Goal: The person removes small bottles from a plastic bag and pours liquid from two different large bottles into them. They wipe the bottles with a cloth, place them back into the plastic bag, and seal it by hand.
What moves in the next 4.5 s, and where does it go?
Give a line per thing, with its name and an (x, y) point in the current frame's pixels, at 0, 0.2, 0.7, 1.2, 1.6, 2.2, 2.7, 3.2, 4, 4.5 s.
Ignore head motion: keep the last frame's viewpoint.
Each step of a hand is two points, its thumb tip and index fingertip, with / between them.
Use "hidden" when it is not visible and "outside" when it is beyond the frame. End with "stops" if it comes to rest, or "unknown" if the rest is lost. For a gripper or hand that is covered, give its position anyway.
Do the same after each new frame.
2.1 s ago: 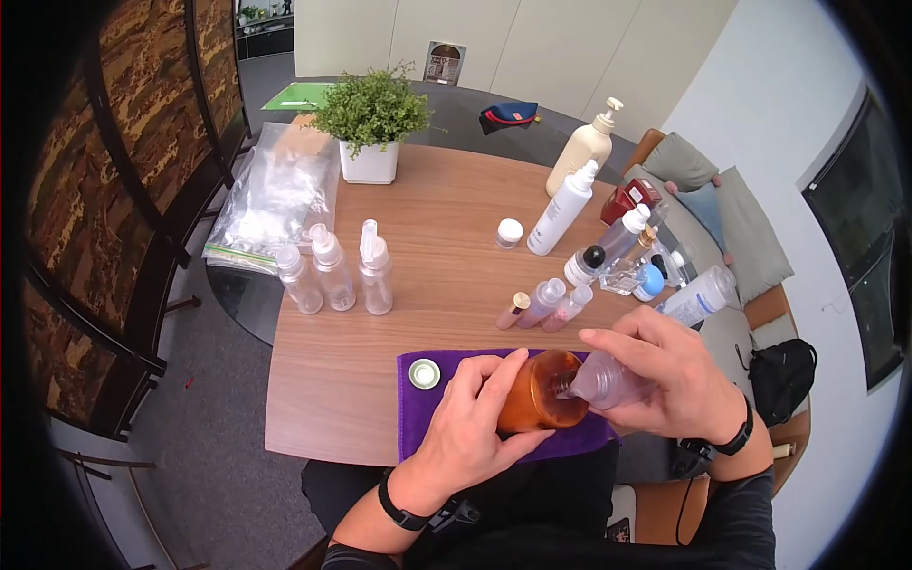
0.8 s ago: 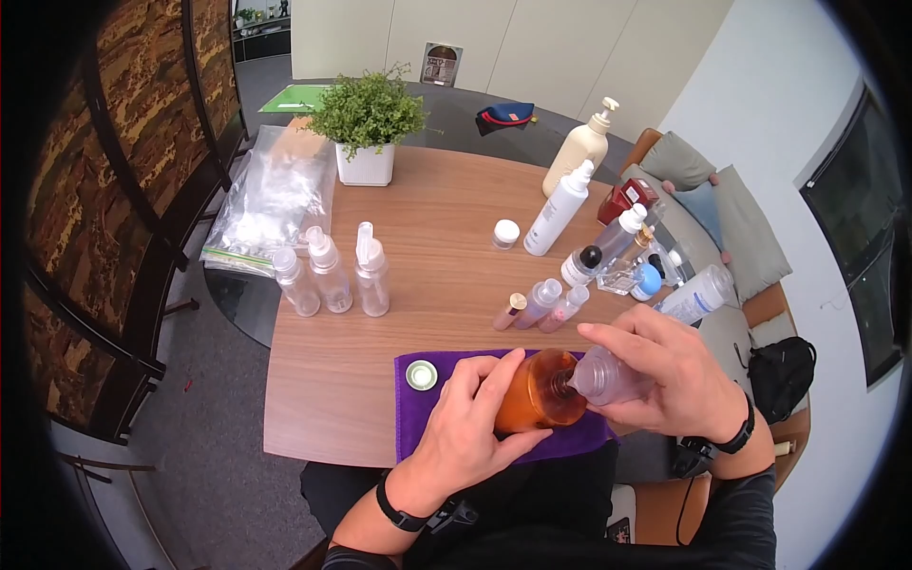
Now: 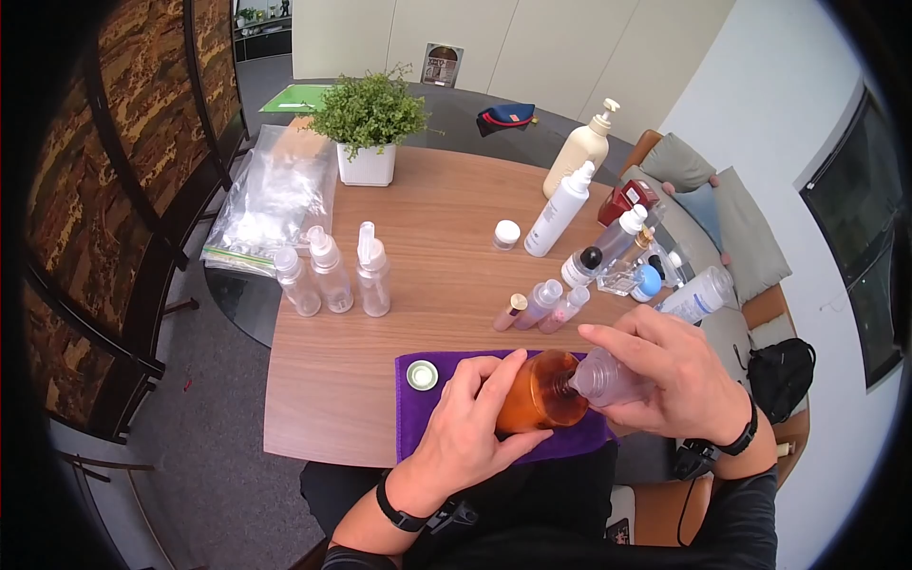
large amber bottle: hidden hidden hidden (544, 393) (544, 393) (544, 393) (544, 393) (539, 392) (530, 394) (524, 396)
wide clear bottle: (610, 378) (611, 378) (609, 379) (610, 379) (610, 379) (606, 379) (602, 379) (595, 373) (579, 376) (569, 380)
right hand: (604, 397)/(582, 331) (606, 397)/(582, 330) (610, 396)/(582, 330) (613, 395)/(581, 329) (618, 393)/(583, 330) (626, 394)/(581, 333) (623, 386)/(576, 336) (616, 379)/(560, 340) (596, 387)/(553, 342) (588, 390)/(529, 348)

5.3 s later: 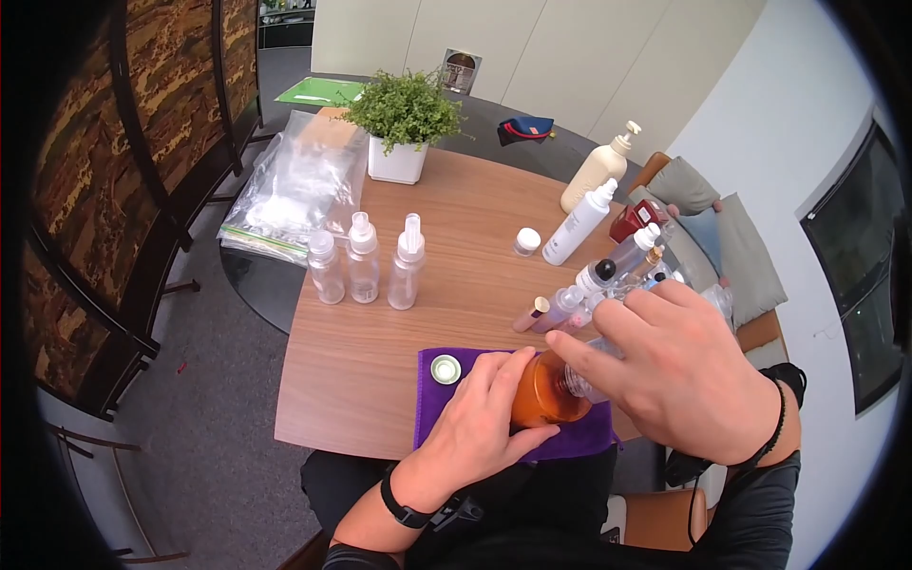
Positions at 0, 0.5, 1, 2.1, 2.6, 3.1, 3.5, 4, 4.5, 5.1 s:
wide clear bottle: (589, 373) (594, 377) (605, 404) (582, 426) (585, 435) (592, 433) (592, 426) (593, 427) (587, 427) (588, 433)
silver screw cap: (446, 369) (446, 369) (446, 369) (556, 451) (614, 436) (607, 429) (615, 421) (612, 424) (620, 421) (605, 429)
left hand: (548, 426)/(533, 346) (548, 425)/(531, 346) (543, 425)/(523, 337) (528, 466)/(556, 439) (582, 462)/(617, 424) (578, 453)/(607, 417) (593, 451)/(613, 407) (584, 441)/(612, 403) (598, 455)/(615, 419) (588, 447)/(607, 404)
right hand: (611, 383)/(560, 342) (620, 377)/(576, 333) (579, 432)/(605, 362) (558, 453)/(575, 399) (559, 452)/(572, 408) (560, 452)/(576, 403) (563, 451)/(587, 391) (562, 444)/(580, 398) (559, 449)/(578, 398) (558, 451)/(575, 401)

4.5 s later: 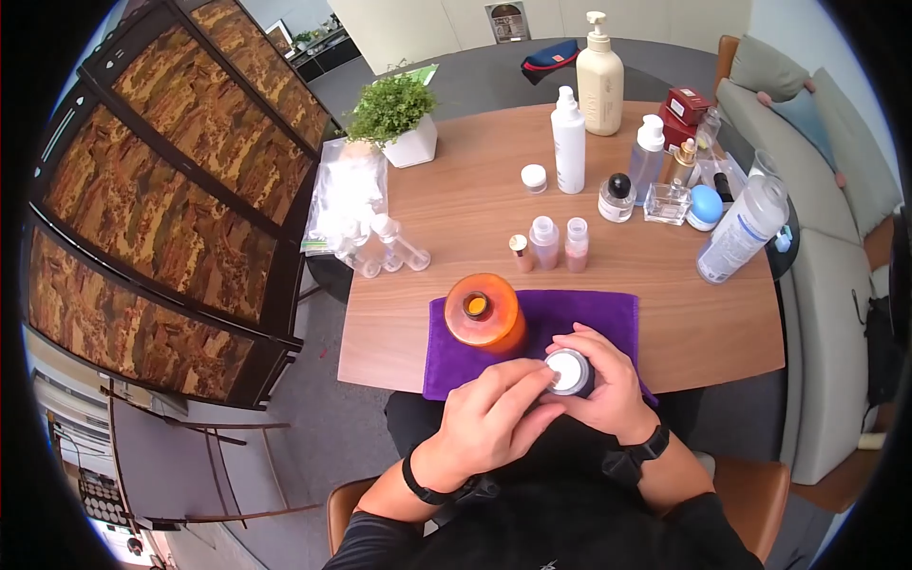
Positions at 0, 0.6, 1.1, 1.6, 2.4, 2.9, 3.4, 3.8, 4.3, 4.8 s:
wide clear bottle: (574, 375) (577, 381) (566, 383) (335, 298) (359, 294) stops
silver screw cap: (564, 372) (561, 380) (550, 391) (325, 293) (340, 283) stops
purple cloth: (536, 338) (536, 338) (536, 338) (536, 338) (536, 338) (550, 347) (505, 348) (489, 359) (518, 369) (508, 373)
left hand: (562, 409)/(553, 369) (565, 398)/(564, 351) (564, 414)/(552, 361) (353, 306)/(319, 273) (500, 393)/(431, 301) (517, 359)/(480, 299) (514, 356)/(476, 297) (508, 349)/(472, 304) (522, 358)/(478, 299) (526, 361)/(480, 306)
right hand: (545, 396)/(554, 341) (545, 398)/(554, 345) (533, 418)/(558, 325) (551, 384)/(570, 324) (609, 343)/(650, 303) (581, 332)/(591, 328) (474, 358)/(489, 343) (485, 398)/(473, 373) (535, 295)/(488, 270) (518, 345)/(530, 300)

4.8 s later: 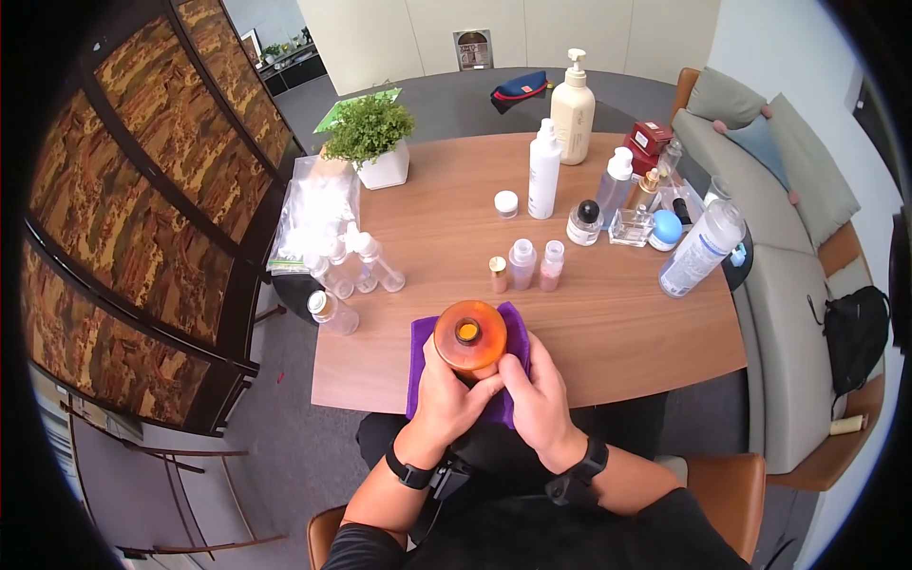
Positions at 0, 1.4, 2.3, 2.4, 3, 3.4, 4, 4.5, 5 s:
purple cloth: (492, 388) (506, 363) (529, 357) stops
small clear bottle with pink print: (550, 266) (550, 266) (550, 266) (550, 266) (550, 266) (550, 266) (562, 265) (547, 374) hidden
small translucent cap: (554, 249) (554, 249) (554, 249) (554, 249) (554, 249) (554, 249) (568, 252) (551, 364) hidden
left hand: (507, 376)/(462, 324) (512, 367)/(462, 322) (512, 371)/(475, 315) (513, 374)/(476, 315) (505, 379)/(473, 311) (506, 378)/(467, 312) (512, 381)/(464, 307) (492, 417)/(431, 365) (545, 411)/(565, 379)
right hand: (506, 358)/(510, 317) (544, 375)/(508, 330) (616, 345)/(630, 311) (608, 347)/(628, 308) (551, 392)/(558, 329) (562, 390)/(565, 331) (546, 285)/(557, 264) (537, 389)/(533, 360) (535, 412)/(526, 383)

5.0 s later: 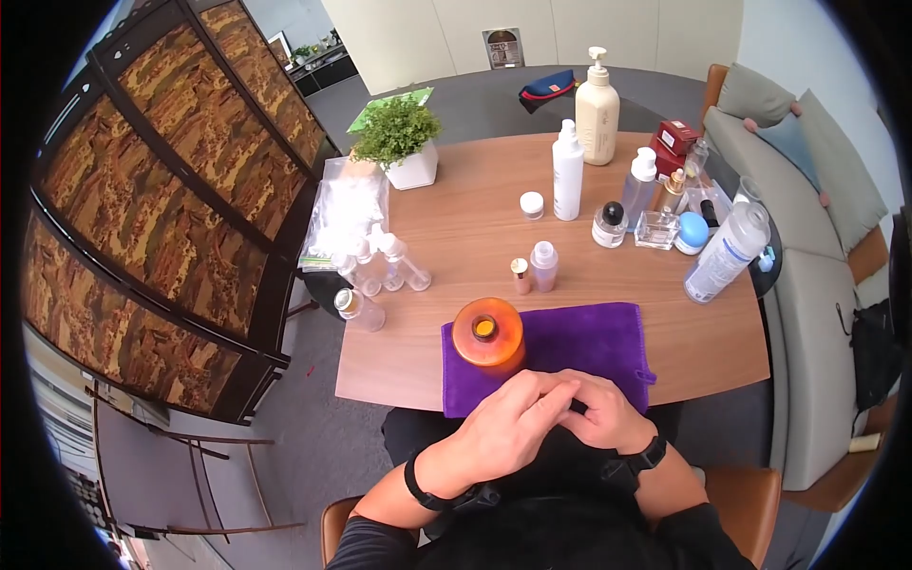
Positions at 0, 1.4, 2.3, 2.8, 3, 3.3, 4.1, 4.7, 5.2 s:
small clear bottle with pink print: hidden hidden hidden (558, 407) (561, 400) (562, 391) (582, 356) (533, 331) (535, 329)
small translucent cap: hidden hidden hidden (539, 424) (466, 412) (456, 346) hidden hidden hidden
left hand: (557, 414)/(577, 384) (570, 428)/(573, 390) (571, 442)/(579, 386) (572, 445)/(544, 409) (496, 420)/(467, 387) (461, 356)/(454, 331) (517, 386)/(477, 310) stops
right hand: (550, 414)/(542, 385) (553, 411)/(548, 385) (551, 414)/(548, 384) (549, 417)/(542, 390) (547, 417)/(546, 385) (548, 410)/(546, 376) (583, 381)/(589, 334) (545, 362)/(542, 305) (552, 357)/(539, 303)

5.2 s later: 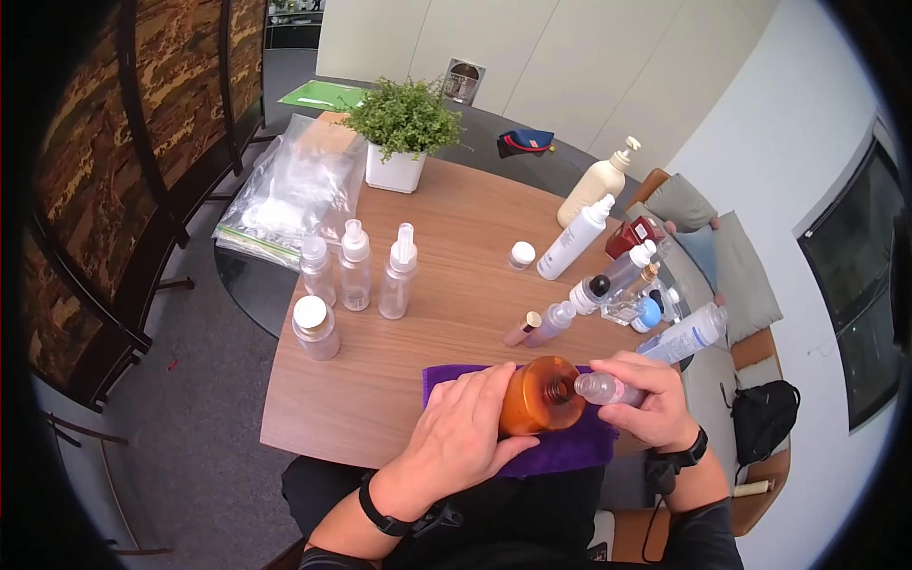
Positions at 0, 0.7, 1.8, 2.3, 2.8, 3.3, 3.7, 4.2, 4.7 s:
right hand: (597, 416)/(589, 365) (603, 411)/(594, 363) (605, 412)/(598, 362) (608, 411)/(599, 360) (613, 410)/(599, 360) (617, 410)/(598, 360) (624, 406)/(599, 360) (625, 397)/(597, 363) (624, 393)/(600, 362)

